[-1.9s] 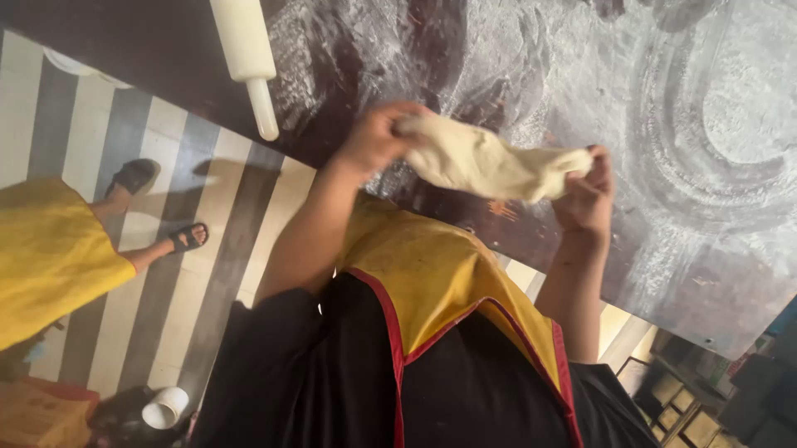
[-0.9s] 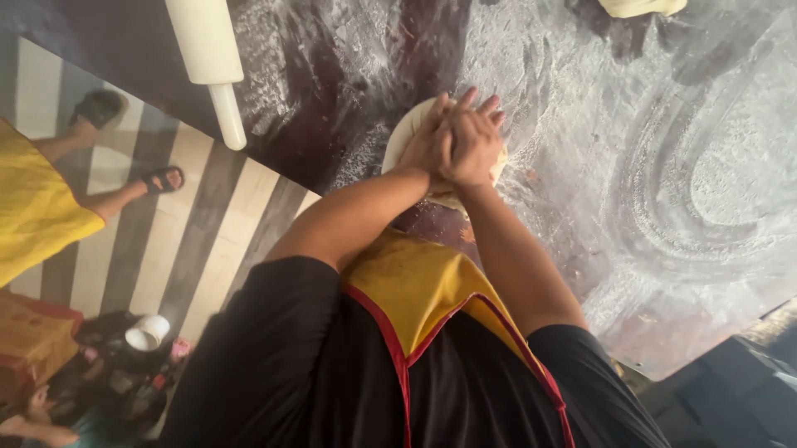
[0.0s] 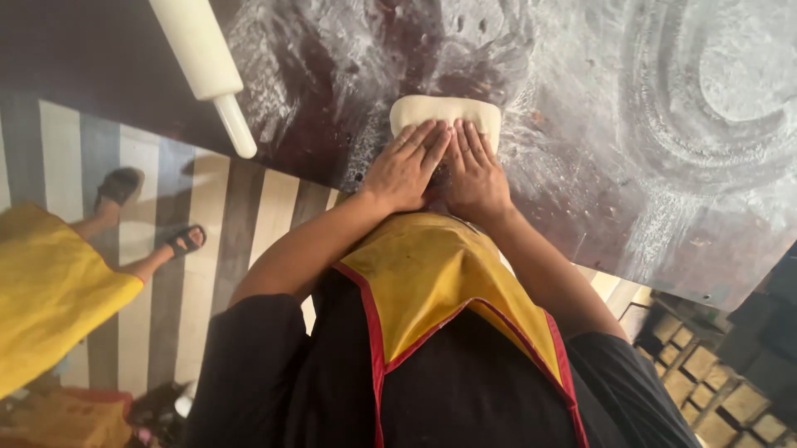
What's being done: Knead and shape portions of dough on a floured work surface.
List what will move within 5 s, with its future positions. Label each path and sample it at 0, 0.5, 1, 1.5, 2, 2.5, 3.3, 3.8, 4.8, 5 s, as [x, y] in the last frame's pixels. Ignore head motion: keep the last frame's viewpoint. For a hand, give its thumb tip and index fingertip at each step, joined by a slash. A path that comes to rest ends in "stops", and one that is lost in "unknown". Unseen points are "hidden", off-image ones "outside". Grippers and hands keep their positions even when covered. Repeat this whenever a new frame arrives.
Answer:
pale dough portion: [445, 122] [446, 111] [444, 147] [433, 155] [428, 125] [433, 104] [568, 199] outside outside outside
left hand: [433, 184]/[444, 129] [444, 81]/[445, 25] [423, 206]/[431, 167] [433, 171]/[440, 137] [422, 146]/[428, 113] [416, 139]/[404, 97] [544, 211]/[539, 169] outside [453, 87]/[409, 61] [463, 110]/[421, 80]
right hand: [445, 183]/[456, 127] [494, 71]/[490, 32] [438, 208]/[445, 173] [419, 180]/[436, 133] [412, 157]/[441, 114] [431, 144]/[458, 106] [585, 212]/[589, 170] outside outside outside

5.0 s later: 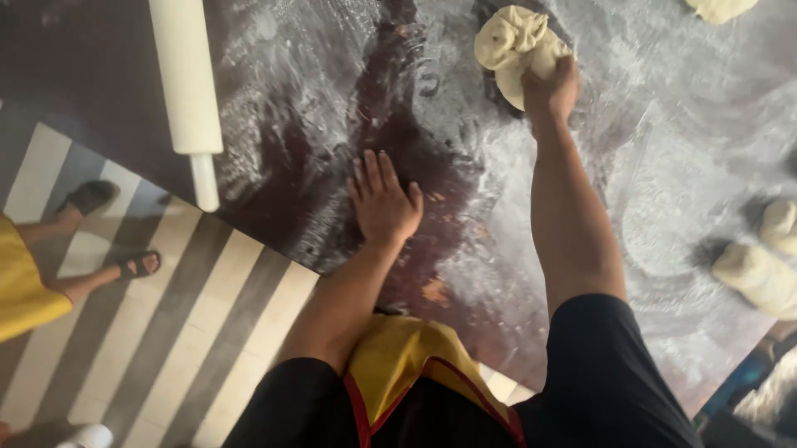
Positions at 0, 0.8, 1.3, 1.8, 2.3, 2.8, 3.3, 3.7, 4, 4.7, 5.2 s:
pale dough portion: [521, 53] [445, 280] [418, 261] [419, 259] [416, 274] [408, 254] [419, 269] [417, 289] [420, 260] [417, 292] [415, 294]
left hand: [412, 182]/[379, 150] [425, 273]/[414, 255] [351, 224]/[343, 211] [427, 280]/[426, 244] [437, 250]/[435, 216] [427, 240]/[423, 203] [416, 244]/[422, 225] [398, 328]/[411, 297] [419, 314]/[414, 272] [386, 340]/[402, 303] [411, 314]/[420, 292]
right hand: [527, 73]/[547, 56] [465, 294]/[473, 286] [488, 290]/[500, 270] [473, 230]/[484, 209] [451, 276]/[464, 236] [391, 265]/[427, 226] [435, 262]/[461, 231] [405, 330]/[417, 297] [429, 289]/[432, 250] [393, 332]/[411, 303] [409, 315]/[427, 288]

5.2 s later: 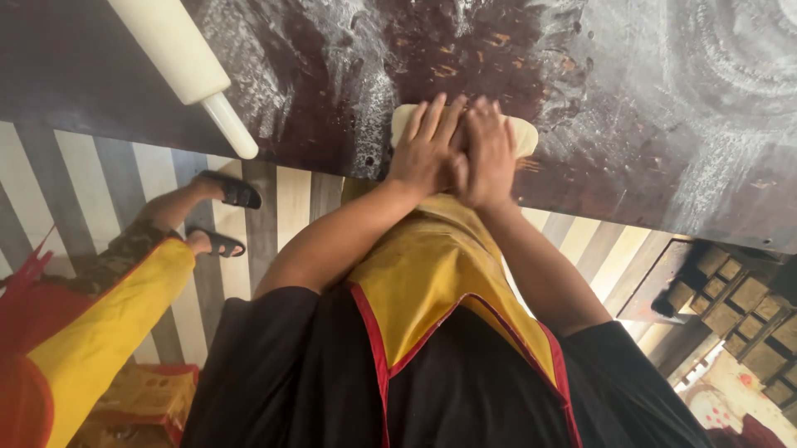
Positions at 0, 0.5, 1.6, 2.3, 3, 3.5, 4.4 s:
pale dough portion: [463, 133] [452, 6] [463, 153] [494, 194] outside [784, 90] [784, 90]
right hand: [462, 160]/[478, 118] outside [492, 163]/[543, 137] [533, 181]/[537, 136] outside outside [568, 104]/[591, 87]

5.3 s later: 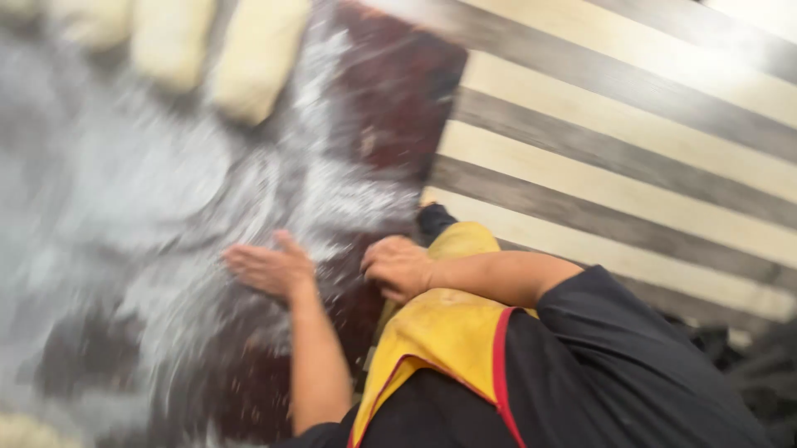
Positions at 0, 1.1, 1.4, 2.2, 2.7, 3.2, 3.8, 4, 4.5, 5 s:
left hand: [269, 232]/[224, 250] [360, 313]/[325, 314] [341, 343]/[315, 355] [329, 333]/[306, 356] [299, 253]/[250, 262] [156, 157]/[86, 170] [460, 86]/[456, 42] [408, 165]/[400, 139] [335, 304]/[297, 300] [327, 304]/[299, 303]
right hand: [381, 289]/[370, 279] [460, 267]/[455, 246] [465, 220]/[457, 192] [454, 201]/[475, 154] [501, 117]/[482, 112] [479, 137]/[463, 127] [470, 119]/[459, 110] [460, 99]/[455, 99] [368, 197]/[391, 195] [315, 256]/[287, 222]

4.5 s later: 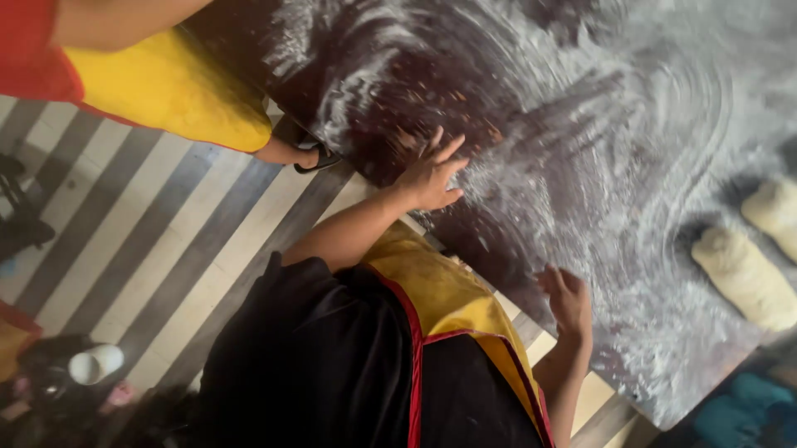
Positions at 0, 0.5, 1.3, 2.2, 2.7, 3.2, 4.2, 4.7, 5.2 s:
left hand: [458, 197]/[469, 157] [447, 181]/[452, 149] [440, 147]/[423, 110] stops
right hand: [548, 266]/[536, 281] [504, 193]/[545, 182] [492, 201]/[521, 173] [489, 195]/[514, 165] [490, 196]/[511, 171] [487, 195]/[510, 172] [485, 195]/[511, 171] [486, 196]/[512, 170] [497, 119]/[504, 104]

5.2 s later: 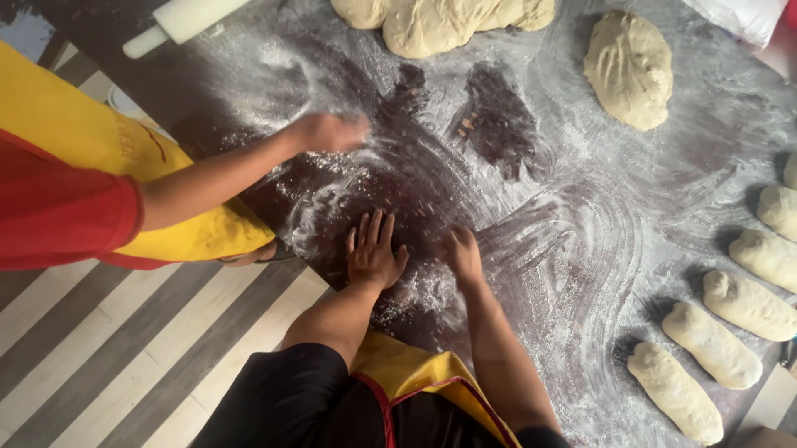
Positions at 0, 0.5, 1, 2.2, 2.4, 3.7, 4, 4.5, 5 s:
right hand: [451, 232]/[457, 218] [447, 237]/[462, 216] [447, 243]/[456, 225] [445, 242]/[448, 228] [445, 241]/[448, 225] [492, 173]/[465, 158] [457, 299]/[453, 280] [483, 320]/[483, 304] [481, 318]/[481, 301]

